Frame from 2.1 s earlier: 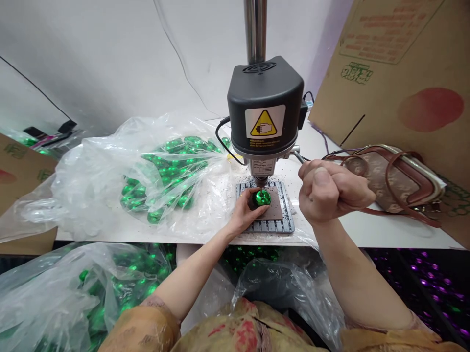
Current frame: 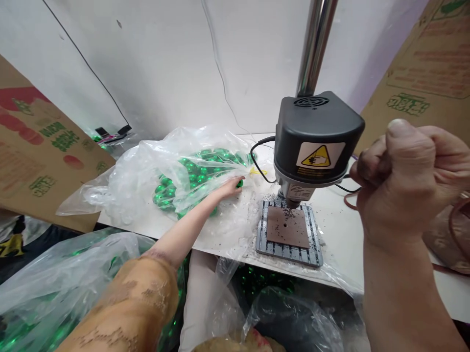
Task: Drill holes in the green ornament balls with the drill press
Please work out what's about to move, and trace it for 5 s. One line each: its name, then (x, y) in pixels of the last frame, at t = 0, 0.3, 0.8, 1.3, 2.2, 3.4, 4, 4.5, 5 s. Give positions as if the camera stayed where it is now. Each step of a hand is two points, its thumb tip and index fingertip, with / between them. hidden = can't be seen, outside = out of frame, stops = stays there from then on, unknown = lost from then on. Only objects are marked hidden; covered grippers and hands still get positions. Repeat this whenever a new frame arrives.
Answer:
drill press feed lever: (351, 175) (352, 176) (354, 177) (355, 178) (349, 185) hidden (352, 182) stops
shiny green ornament ball: (239, 183) (257, 203) (280, 215) (286, 218) (288, 220) (288, 220) (266, 277) hidden hidden
left hand: (245, 186)/(246, 177) (256, 198)/(261, 193) (286, 220)/(280, 205) (292, 228)/(287, 209) (295, 229)/(287, 211) (296, 229)/(287, 210) (264, 298)/(279, 289) (247, 192)/(249, 194) unknown
right hand: (394, 127)/(390, 171) (398, 127)/(391, 172) (403, 126)/(397, 174) (407, 127)/(396, 175) (384, 187)/(385, 223) unknown

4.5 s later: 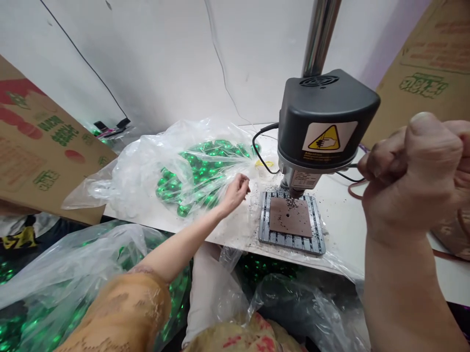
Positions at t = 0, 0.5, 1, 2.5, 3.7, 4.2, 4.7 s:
shiny green ornament ball: hidden hidden (270, 195) (291, 209) (276, 273) hidden hidden
right hand: (418, 119)/(404, 168) (417, 123)/(406, 174) (425, 122)/(401, 174) (382, 183)/(388, 216) (419, 125)/(402, 176) (421, 126)/(407, 176) (423, 130)/(407, 181)

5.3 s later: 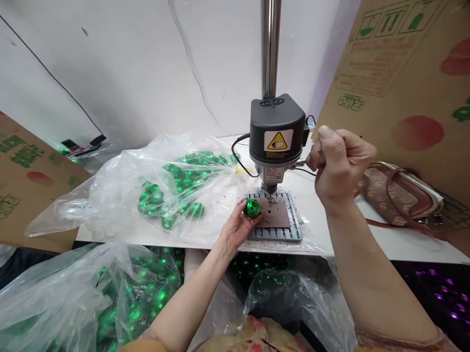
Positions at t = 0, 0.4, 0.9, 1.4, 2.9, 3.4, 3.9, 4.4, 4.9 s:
drill press feed lever: (306, 161) (309, 154) (310, 147) hidden (304, 163) (303, 168) (304, 168) (306, 154) (306, 154)
shiny green ornament ball: (253, 208) (253, 206) (258, 201) (266, 202) (271, 205) (272, 208) (271, 207) (264, 210) (259, 217)
left hand: (246, 199)/(247, 199) (246, 198)/(249, 201) (256, 197)/(251, 193) (271, 208)/(263, 195) (276, 214)/(263, 198) (276, 216)/(269, 199) (276, 215)/(269, 199) (270, 216)/(260, 203) (268, 226)/(257, 216)
right hand: (322, 129)/(325, 163) (315, 102)/(321, 136) (315, 81)/(317, 119) unknown

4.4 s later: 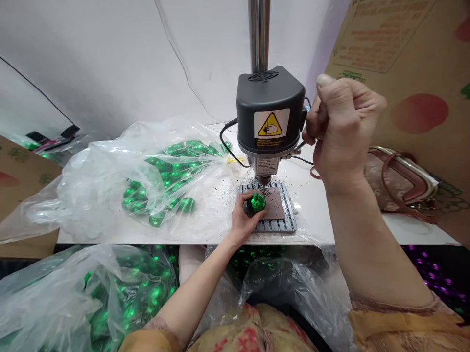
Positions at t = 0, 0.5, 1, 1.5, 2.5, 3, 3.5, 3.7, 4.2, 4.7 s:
shiny green ornament ball: (258, 203) (252, 211) (254, 208) (257, 206) (258, 206) (256, 210) (256, 211) (258, 212) (264, 198) (267, 198)
left hand: (264, 209)/(254, 196) (262, 221)/(250, 211) (263, 216)/(247, 206) (265, 212)/(253, 206) (264, 214)/(257, 207) (263, 217)/(253, 212) (264, 219)/(258, 214) (266, 220)/(254, 212) (270, 204)/(259, 192) (274, 204)/(262, 190)
right hand: (323, 76)/(325, 119) (325, 76)/(327, 122) (324, 78)/(330, 122) (327, 76)/(329, 121) (327, 73)/(331, 119) (330, 75)/(332, 119) (329, 74)/(330, 119) (329, 72)/(330, 119) (334, 69)/(332, 119) (328, 69)/(328, 118)

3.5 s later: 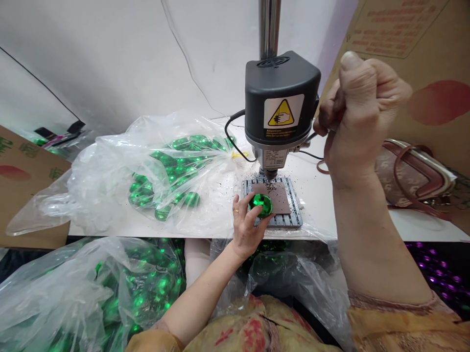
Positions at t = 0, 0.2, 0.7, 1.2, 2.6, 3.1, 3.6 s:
drill press feed lever: (317, 132) (317, 131) (319, 130) (318, 130) (316, 132) (311, 146) (311, 153)
shiny green ornament ball: (261, 205) (263, 207) (268, 193) stops
left hand: (269, 214)/(263, 208) (271, 215)/(259, 206) (275, 199)/(264, 187) stops
right hand: (349, 54)/(346, 106) (350, 50)/(346, 106) (357, 46)/(348, 106) (348, 49)/(343, 105) (349, 61)/(346, 114) (336, 137)/(346, 170) (316, 173)/(336, 192)

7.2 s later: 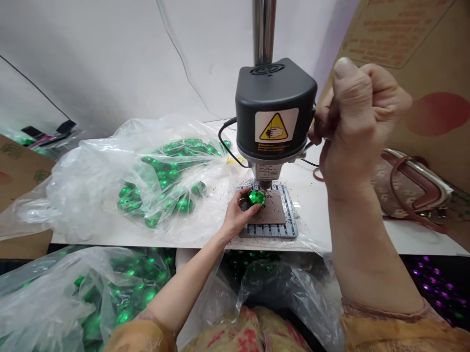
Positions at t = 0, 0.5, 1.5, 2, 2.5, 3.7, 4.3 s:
drill press feed lever: (314, 141) (314, 142) (306, 158) (306, 162) hidden (309, 144) (310, 145)
shiny green ornament ball: (256, 198) (262, 200) (266, 203) (266, 202) (266, 203) hidden hidden
left hand: (261, 204)/(251, 189) (266, 209)/(258, 192) (270, 210)/(262, 194) (270, 211)/(262, 194) (270, 211)/(262, 194) (221, 202)/(230, 197) (192, 180)/(194, 168)
right hand: (343, 61)/(341, 113) (343, 60)/(345, 113) (341, 146)/(345, 185) (326, 178)/(343, 197) unknown

